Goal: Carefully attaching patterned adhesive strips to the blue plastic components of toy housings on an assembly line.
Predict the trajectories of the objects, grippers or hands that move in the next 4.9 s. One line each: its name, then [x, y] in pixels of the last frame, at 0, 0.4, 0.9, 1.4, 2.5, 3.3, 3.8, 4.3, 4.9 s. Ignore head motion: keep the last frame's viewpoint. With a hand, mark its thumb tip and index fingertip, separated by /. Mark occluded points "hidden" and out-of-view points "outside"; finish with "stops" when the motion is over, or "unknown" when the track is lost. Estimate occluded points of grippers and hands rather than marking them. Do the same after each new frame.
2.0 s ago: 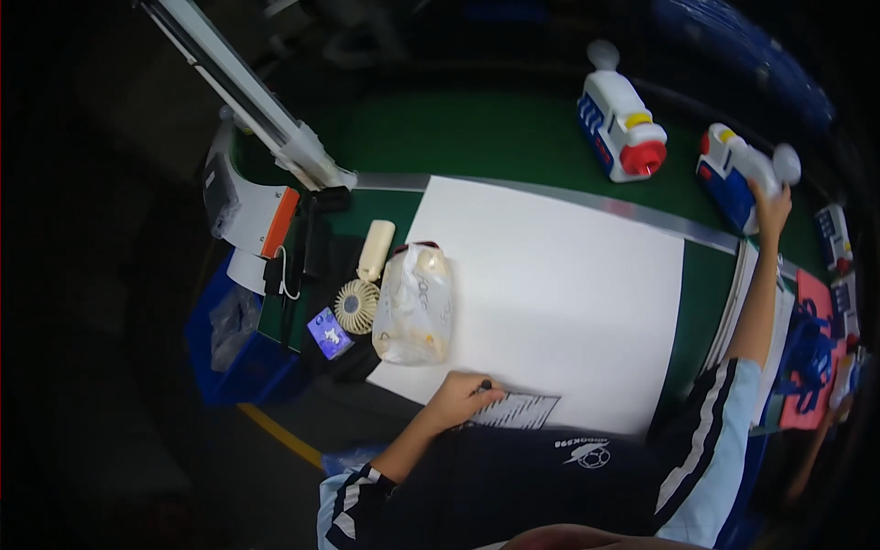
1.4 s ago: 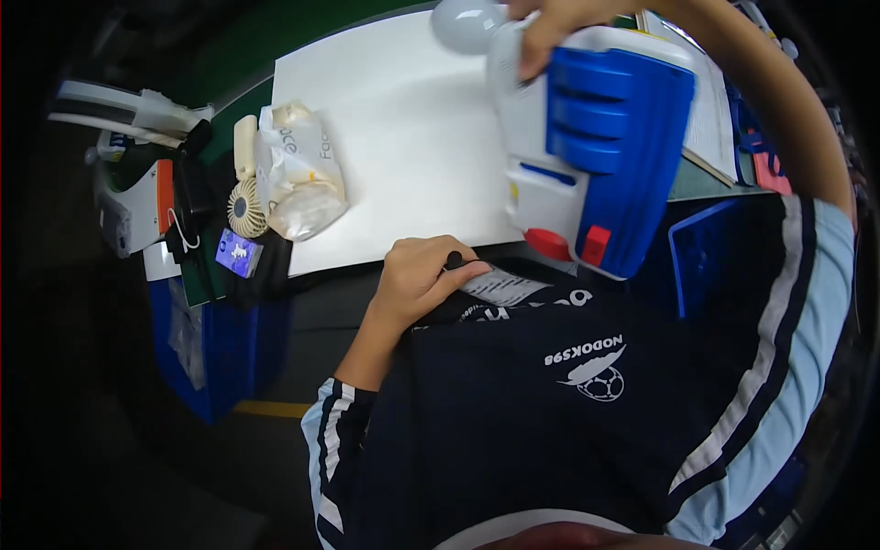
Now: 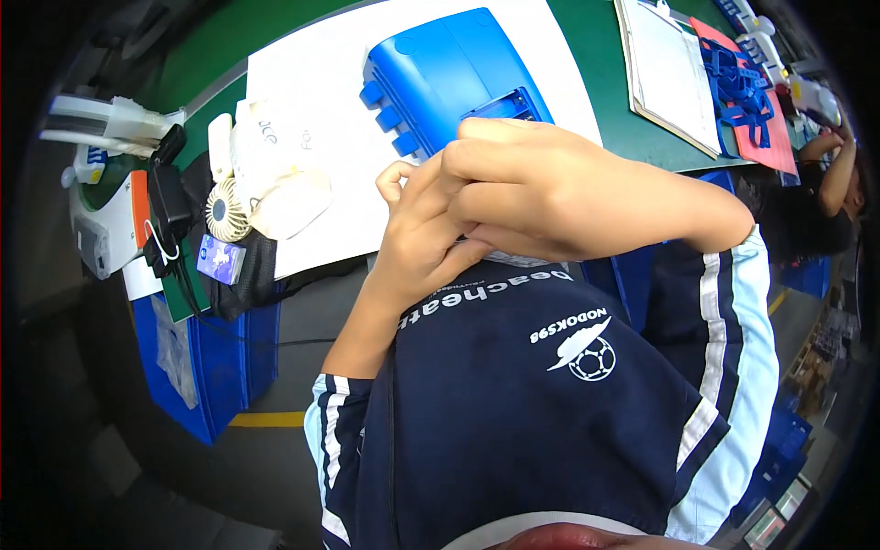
white and blue toy train housing: [454, 82] [468, 137] [464, 136] [464, 136] [462, 124] [468, 141] [478, 128] [498, 132] [403, 77]
black adhesive pad sheet: [520, 260] [520, 260] [520, 260] [520, 260] [520, 260] [466, 275] [712, 267] [703, 213] [547, 171]
round black adhesive pad: hidden hidden [398, 49] [397, 51] [379, 55] [385, 56] [406, 44] [426, 43] [386, 43]
left hand: [494, 246]/[487, 211] [505, 249]/[463, 243] [506, 248]/[461, 247] [507, 251]/[464, 246] [483, 238]/[445, 236] [482, 236]/[446, 230] [501, 195]/[457, 202] [520, 259]/[478, 183] [489, 197]/[460, 177]
right hand: [493, 246]/[470, 212] [456, 106]/[465, 85] [409, 37]/[409, 32] [406, 40]/[409, 32] [586, 251]/[583, 267] [416, 278]/[392, 265] [650, 248]/[645, 223] [749, 162]/[745, 127] [632, 104]/[620, 48]

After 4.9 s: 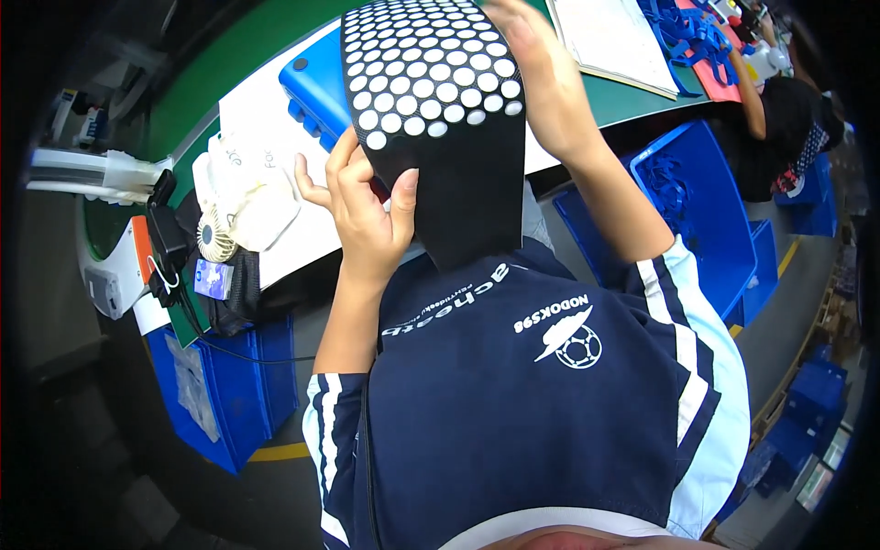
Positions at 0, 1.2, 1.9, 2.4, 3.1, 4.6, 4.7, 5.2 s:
white and blue toy train housing: [319, 85] [372, 94] [368, 111] [377, 126] [374, 127] [369, 118] stops
black adhesive pad sheet: [440, 124] [464, 202] [407, 197] [452, 207] stops
round black adhesive pad: [300, 63] [299, 65] [294, 71] [289, 79] [288, 81] [285, 86] [286, 89] [294, 87]
left hand: [416, 170]/[384, 156] [444, 219]/[401, 183] [425, 211]/[387, 225] [422, 234]/[391, 236] [422, 237]/[393, 237] [422, 233]/[381, 239] [422, 235]/[380, 243] [430, 240]/[392, 246]
right hand: [499, 40]/[481, 1] [470, 175]/[460, 153] [439, 198]/[430, 180] [475, 134]/[475, 133] [473, 142]/[473, 135] [497, 165]/[505, 150] [501, 149]/[509, 135] [354, 27]/[360, 28]

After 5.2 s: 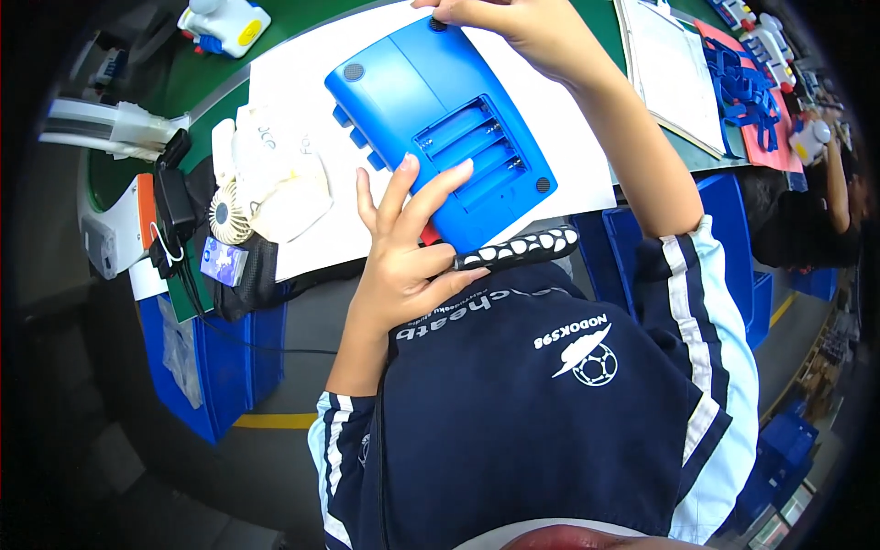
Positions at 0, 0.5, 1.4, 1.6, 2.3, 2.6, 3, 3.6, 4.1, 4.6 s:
white and blue toy train housing: [440, 131] [439, 132] [436, 121] [439, 124] [438, 131] [439, 130] [441, 141] [427, 142] [461, 79] outside
black adhesive pad sheet: [517, 250] [516, 251] [521, 235] [486, 243] [498, 246] [499, 244] [499, 251] [480, 288] [491, 232] [454, 197]
round black adhesive pad: [353, 71] [352, 72] [361, 52] [359, 52] hidden hidden hidden [347, 91] [389, 45] hidden
round black adhesive pad: [542, 184] [543, 184] hidden hidden hidden hidden hidden [518, 201] [550, 162] hidden
round black adhesive pad: [439, 22] [437, 21] hidden hidden hidden hidden hidden [424, 45] [464, 7] hidden
round black adhesive pad: hidden hidden hidden hidden [483, 218] [484, 216] [481, 226] [447, 243] hidden hidden
left hand: [480, 275]/[439, 274] [477, 278]/[436, 273] [487, 260]/[441, 258] [486, 257]/[445, 257] [484, 259]/[445, 257] [486, 259]/[449, 254] [483, 267]/[447, 263] [453, 308]/[410, 301] [474, 273]/[447, 271] [436, 210]/[400, 220]
right hand: [441, 19]/[443, 20] [440, 18]/[439, 16] [511, 240]/[518, 212] [519, 253]/[530, 236] [493, 222]/[498, 206] [492, 222]/[499, 204] [497, 212]/[506, 160] [512, 176]/[455, 192] [550, 133]/[487, 126] outside

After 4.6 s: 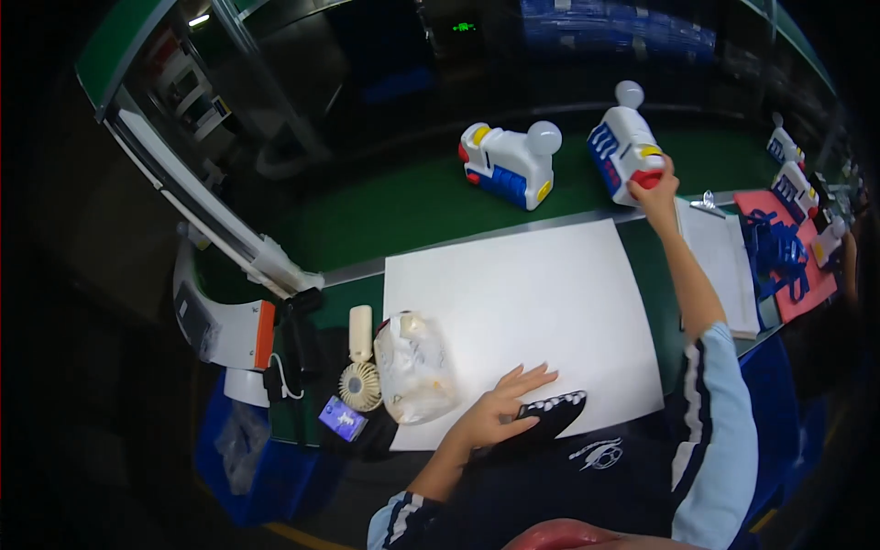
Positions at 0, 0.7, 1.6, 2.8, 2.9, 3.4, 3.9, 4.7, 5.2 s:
white and blue toy train housing: [626, 148] [640, 161] [640, 161] hidden hidden hidden hidden hidden hidden
white and blue toy train housing: [509, 165] [539, 162] [589, 377] [575, 344] [574, 344] [574, 349] [579, 350] [584, 342] [580, 338]
black adhesive pad sheet: [547, 415] [536, 412] [595, 479] [609, 419] stops
round black adhesive pad: hidden hidden hidden hidden hidden hidden hidden [615, 284] [596, 263]
left hand: [534, 424]/[507, 427] [519, 421]/[528, 412] [575, 487]/[582, 476] [589, 428]/[582, 416] [589, 429]/[583, 416] [594, 431]/[588, 419] stops
right hand: [630, 184]/[664, 156] [552, 147]/[552, 105] [534, 304]/[518, 298] [635, 391]/[643, 382] [635, 385]/[637, 380] [629, 385]/[633, 381] [630, 385]/[646, 372] [626, 291]/[626, 286] [602, 262]/[598, 261]

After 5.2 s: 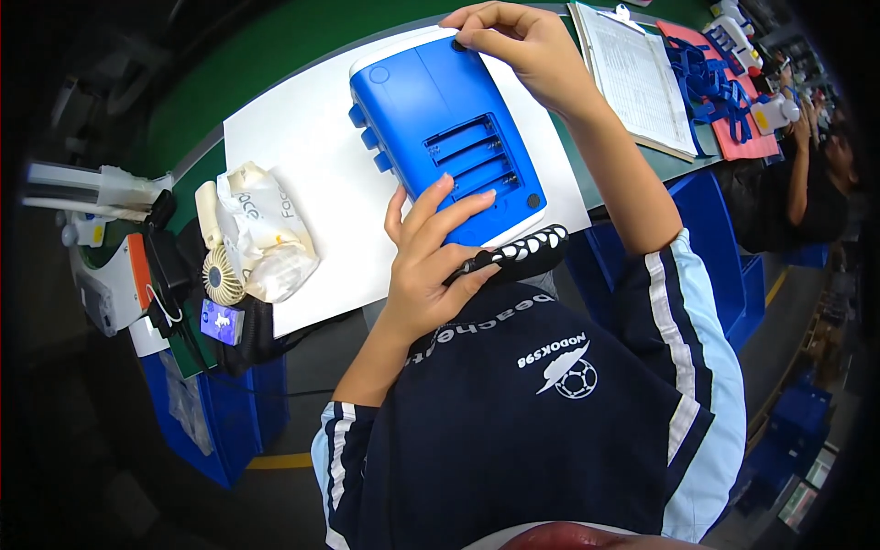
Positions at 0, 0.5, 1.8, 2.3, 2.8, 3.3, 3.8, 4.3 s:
white and blue toy train housing: [447, 140] [449, 140] [423, 116] [450, 145] [451, 145] [452, 145] [453, 145] [440, 131]
black adhesive pad sheet: [520, 254] [523, 255] [450, 264] [520, 252] [522, 253] [523, 253] [525, 254] [504, 272]
round black adhesive pad: [459, 44] [459, 46] [442, 52] hidden hidden hidden hidden [465, 48]
left hand: [497, 268]/[482, 260] [498, 271]/[485, 262] [470, 262]/[458, 241] [499, 263]/[480, 258] unknown
right hand: [467, 41]/[462, 43] [467, 41]/[462, 45] [481, 252]/[472, 231] [393, 59]/[388, 57] [388, 61]/[387, 59] [389, 63]/[391, 58] [406, 69]/[404, 39] [515, 253]/[519, 233]

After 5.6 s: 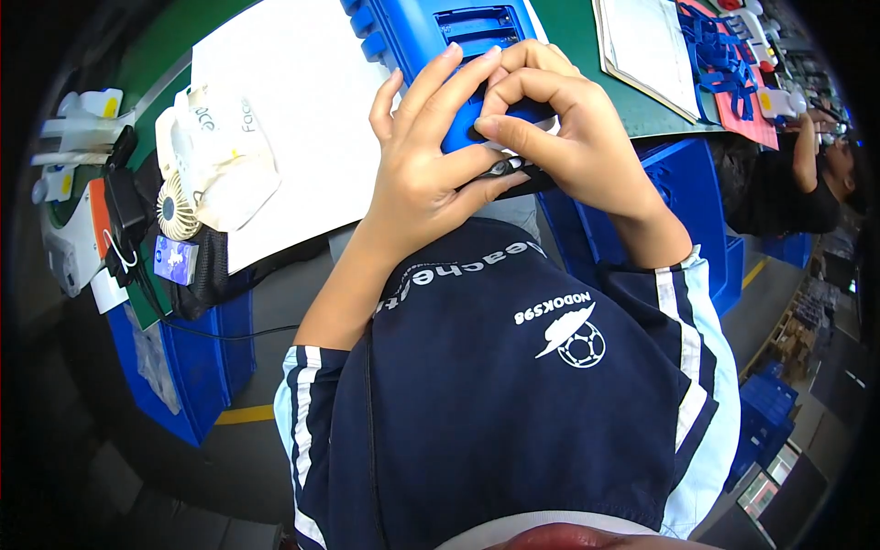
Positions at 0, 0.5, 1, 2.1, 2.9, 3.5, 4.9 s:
white and blue toy train housing: [447, 48] [448, 53] [449, 45] outside outside hidden hidden
white and blue toy train housing: [91, 106] [91, 106] [91, 106] [91, 106] hidden [464, 111] [394, 102]
black adhesive pad sheet: [512, 169] [512, 174] [523, 165] [382, 209] [375, 190] [494, 292] [446, 218]
round black adhesive pad: [480, 131] [482, 133] [459, 129] hidden hidden hidden hidden
left hand: [515, 179]/[495, 156] [518, 182]/[498, 164] [499, 182]/[480, 158] [356, 209]/[353, 218] [366, 206]/[360, 184] [463, 300]/[434, 302] [432, 247]/[403, 230]
right hand: [489, 126]/[493, 120] [493, 130]/[497, 119] [555, 67]/[563, 65] outside unknown

